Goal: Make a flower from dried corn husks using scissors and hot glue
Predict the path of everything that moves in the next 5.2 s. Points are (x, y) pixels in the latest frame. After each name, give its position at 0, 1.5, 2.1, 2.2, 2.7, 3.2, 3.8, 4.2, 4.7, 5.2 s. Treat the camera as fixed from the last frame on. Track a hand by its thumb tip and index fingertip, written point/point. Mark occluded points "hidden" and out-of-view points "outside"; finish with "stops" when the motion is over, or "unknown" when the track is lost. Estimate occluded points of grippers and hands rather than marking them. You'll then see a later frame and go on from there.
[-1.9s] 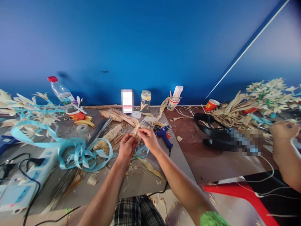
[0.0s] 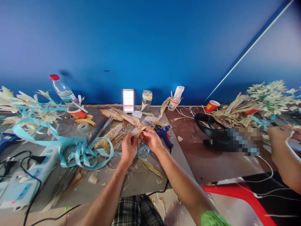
left hand: (136, 138)/(138, 139) (141, 138)/(140, 139) (138, 135)/(137, 138) (138, 135)/(137, 138) (136, 134)/(134, 136) (138, 134)/(136, 137) (138, 134)/(136, 136) (134, 133)/(133, 135) (135, 133)/(136, 136) (137, 136)/(138, 139)

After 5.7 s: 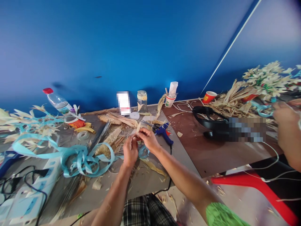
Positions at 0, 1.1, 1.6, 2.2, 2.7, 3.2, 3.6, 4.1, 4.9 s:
pale corn husk piece: (138, 129) (144, 126) (146, 124) (141, 126) (128, 127) (122, 129) (123, 130) (125, 129) (130, 130)
left hand: (135, 137)/(138, 136) (135, 135)/(136, 138) (130, 136)/(128, 130) (136, 136)/(136, 133) (132, 135)/(130, 135) (128, 135)/(126, 135) (128, 135)/(126, 136) (129, 134)/(128, 135) (132, 135)/(133, 137)
right hand: (137, 133)/(137, 135) (144, 127)/(144, 129) (145, 126)/(145, 128) (140, 130)/(141, 133) (145, 127)/(142, 125) (135, 135)/(137, 137) (146, 128)/(142, 130) (143, 131)/(143, 128) (143, 135)/(141, 130)

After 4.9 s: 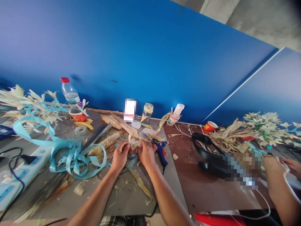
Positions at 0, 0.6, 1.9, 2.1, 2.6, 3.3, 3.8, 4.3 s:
narrow corn husk petal: hidden hidden (149, 133) (150, 131) (143, 119) stops
left hand: (130, 145)/(131, 146) (131, 146)/(131, 147) (134, 150)/(135, 152) (133, 148)/(135, 149) (133, 150)/(135, 149) (132, 148)/(135, 150) stops
right hand: (140, 146)/(139, 141) (140, 143)/(145, 134) (145, 139)/(144, 140) (147, 133)/(146, 135) (143, 122)/(141, 125) (142, 124)/(141, 126) (142, 126)/(142, 129) (142, 125)/(142, 127)

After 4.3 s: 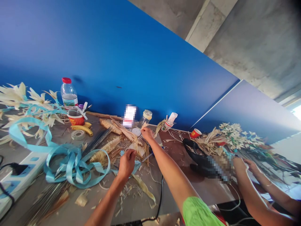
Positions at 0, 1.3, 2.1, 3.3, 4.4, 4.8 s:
pale corn husk piece: (136, 145) (135, 145) (134, 145) (133, 147) (113, 145) (111, 145)
narrow corn husk petal: (144, 126) (144, 125) (142, 124) (131, 128) hidden hidden
round white plastic disc: (136, 132) (136, 132) (139, 133) (140, 127) (126, 145) (124, 145)
left hand: (135, 152)/(136, 155) (134, 152)/(136, 155) (135, 152)/(136, 156) (133, 148)/(132, 146) (128, 147)/(127, 143) (126, 146)/(126, 142)
right hand: (142, 130)/(141, 132) (145, 136)/(143, 133) (143, 130)/(144, 125) (152, 120)/(151, 122) (141, 145)/(138, 145) (142, 145)/(142, 145)

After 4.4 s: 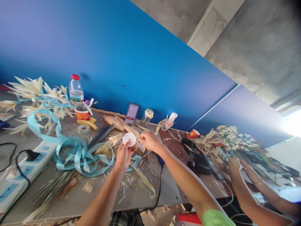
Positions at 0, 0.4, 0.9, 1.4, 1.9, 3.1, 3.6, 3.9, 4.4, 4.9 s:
pale corn husk piece: (118, 139) (116, 139) (121, 140) (123, 137) (120, 136) (117, 140) (117, 140) (119, 140) (128, 134) (135, 143)
narrow corn husk petal: hidden hidden (146, 125) (145, 131) (144, 132) (140, 130) (140, 132) (142, 131) (151, 131) hidden
round white plastic disc: (129, 139) (128, 139) (133, 140) (134, 143) (132, 141) (127, 141) (128, 140) (130, 140) (138, 138) (140, 127)
left hand: (131, 141)/(130, 138) (129, 140)/(129, 137) (134, 142)/(134, 138) (137, 143)/(138, 141) (134, 142)/(134, 140) (129, 140)/(129, 139) (129, 140)/(130, 140) (131, 140)/(130, 139) (135, 141)/(135, 141) (133, 142)/(133, 142)
right hand: (143, 140)/(140, 141) (144, 140)/(144, 140) (144, 128)/(145, 131) (141, 137)/(140, 138) (141, 137)/(139, 138) (136, 123)/(135, 122) (137, 121)/(134, 120) (140, 140)/(138, 139) (141, 139)/(142, 139) (141, 127)/(142, 128)

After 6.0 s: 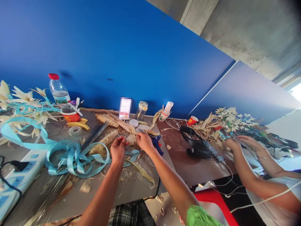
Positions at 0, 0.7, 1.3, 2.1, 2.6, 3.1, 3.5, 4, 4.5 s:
left hand: (125, 138)/(124, 138) (136, 141)/(134, 143) (134, 140)/(133, 142) (137, 140)/(136, 141) (134, 139)/(131, 139) (134, 139)/(131, 140) stops
right hand: (137, 137)/(136, 136) (137, 138)/(136, 130) (146, 137)/(144, 136) (149, 135)/(146, 136) (157, 133)/(156, 130) (150, 137)/(149, 135) (153, 136)/(152, 134) (150, 136)/(147, 133) (148, 135)/(145, 131)

